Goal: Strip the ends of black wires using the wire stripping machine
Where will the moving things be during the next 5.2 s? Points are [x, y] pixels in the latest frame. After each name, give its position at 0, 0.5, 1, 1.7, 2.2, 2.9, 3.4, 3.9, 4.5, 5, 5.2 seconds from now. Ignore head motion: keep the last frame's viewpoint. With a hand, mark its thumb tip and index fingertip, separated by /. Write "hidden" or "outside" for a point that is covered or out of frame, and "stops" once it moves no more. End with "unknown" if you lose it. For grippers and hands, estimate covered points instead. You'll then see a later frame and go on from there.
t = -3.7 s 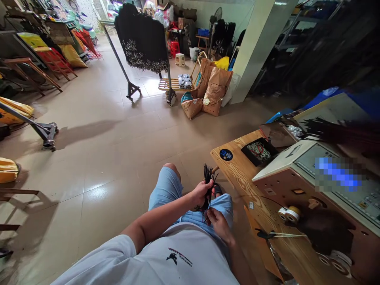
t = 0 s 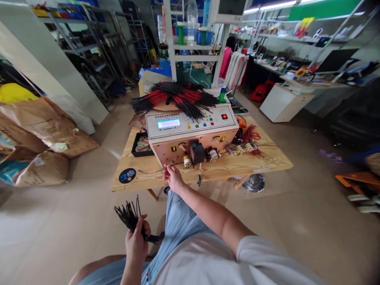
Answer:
single black wire: [160, 169] [167, 174] [152, 221] hidden hidden hidden hidden hidden hidden hidden hidden
single black wire: hidden hidden hidden hidden [170, 165] [153, 203] hidden hidden hidden hidden hidden
single black wire: hidden hidden hidden hidden hidden hidden hidden [169, 166] [165, 175] [163, 192] [150, 212]
right hand: [167, 164]/[165, 166] [161, 175]/[159, 180] [150, 240]/[154, 247] [165, 184]/[168, 182] [173, 162]/[170, 165] [148, 222]/[150, 226] [155, 229]/[153, 231] [171, 164]/[170, 165] [166, 171]/[163, 175] [156, 213]/[157, 219] [157, 237]/[156, 244]

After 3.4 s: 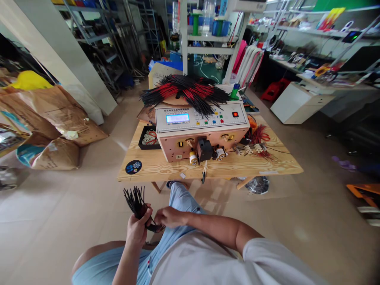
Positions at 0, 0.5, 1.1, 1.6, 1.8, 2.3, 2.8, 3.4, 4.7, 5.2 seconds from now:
bundle of black wires: [141, 213] [141, 214] [139, 214] [140, 213] [140, 216] [140, 215] [134, 220] [135, 217] [141, 212] [152, 210]
single black wire: hidden [175, 160] [170, 169] [167, 185] [154, 203] hidden hidden hidden hidden hidden
left hand: [152, 209]/[149, 206] [150, 209]/[150, 212] [148, 207]/[148, 211] [147, 205]/[147, 209] [147, 206]/[148, 210] [138, 213]/[145, 212] [139, 212]/[142, 215] [140, 209]/[142, 215] unknown
right hand: [158, 219]/[157, 221] [177, 158]/[176, 159] [171, 165]/[169, 169] [159, 204]/[160, 211] [160, 228]/[158, 233] [160, 238]/[161, 244] [174, 168]/[175, 165] [174, 162]/[171, 165] [140, 221]/[143, 207] [162, 187]/[169, 182]

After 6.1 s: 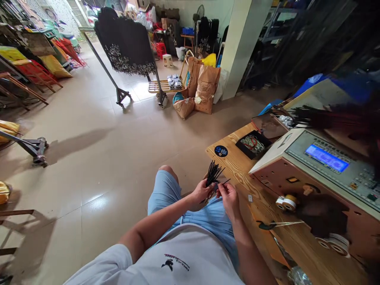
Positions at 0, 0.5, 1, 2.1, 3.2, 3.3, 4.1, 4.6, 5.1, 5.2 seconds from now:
bundle of black wires: [210, 179] [216, 182] hidden [222, 187] [212, 186] [211, 184] [208, 181] [209, 181] stops
single black wire: hidden hidden hidden hidden [242, 177] [250, 189] hidden hidden hidden hidden
left hand: [218, 183]/[214, 188] [221, 192]/[219, 193] unknown
right hand: [221, 184]/[219, 188] [215, 185]/[220, 182] [231, 182]/[233, 183] [226, 190]/[222, 191] [252, 180]/[244, 180] [244, 182]/[236, 183] [207, 199]/[207, 203] [271, 179]/[264, 178] [274, 182]/[261, 180] [260, 180]/[248, 180]

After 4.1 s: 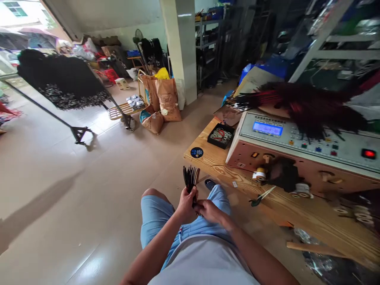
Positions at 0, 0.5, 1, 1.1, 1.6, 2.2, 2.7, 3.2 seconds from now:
bundle of black wires: [191, 188] [192, 187] [195, 188] [195, 188] [196, 188] [197, 192] [193, 190] [193, 191]
single black wire: hidden hidden [234, 168] [231, 170] [206, 187] hidden hidden hidden
single black wire: hidden hidden hidden hidden hidden [235, 167] [235, 167] [202, 196]
left hand: [196, 186]/[195, 192] [200, 186]/[194, 191] [203, 188]/[198, 190] [202, 186]/[199, 187] [202, 189]/[198, 192] [205, 193]/[203, 194] [200, 188]/[196, 194] [200, 189]/[198, 194]
right hand: [197, 205]/[199, 209] [241, 162]/[237, 163] [244, 163]/[235, 166] [233, 167]/[225, 170] [199, 189]/[201, 192] [237, 166]/[238, 168] [241, 164]/[235, 166] [197, 200]/[198, 206]

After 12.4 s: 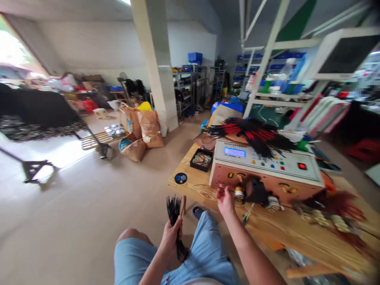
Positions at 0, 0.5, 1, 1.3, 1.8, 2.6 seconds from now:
single black wire: [222, 188] [210, 204] hidden hidden hidden hidden
single black wire: hidden hidden hidden hidden [222, 188] [192, 220]
left hand: [182, 217]/[180, 224] [179, 216]/[178, 224] [187, 224]/[183, 226] [184, 221]/[181, 224] [188, 221]/[186, 221] [189, 216]/[188, 221]
right hand: [226, 185]/[222, 186] [206, 203]/[203, 207] unknown

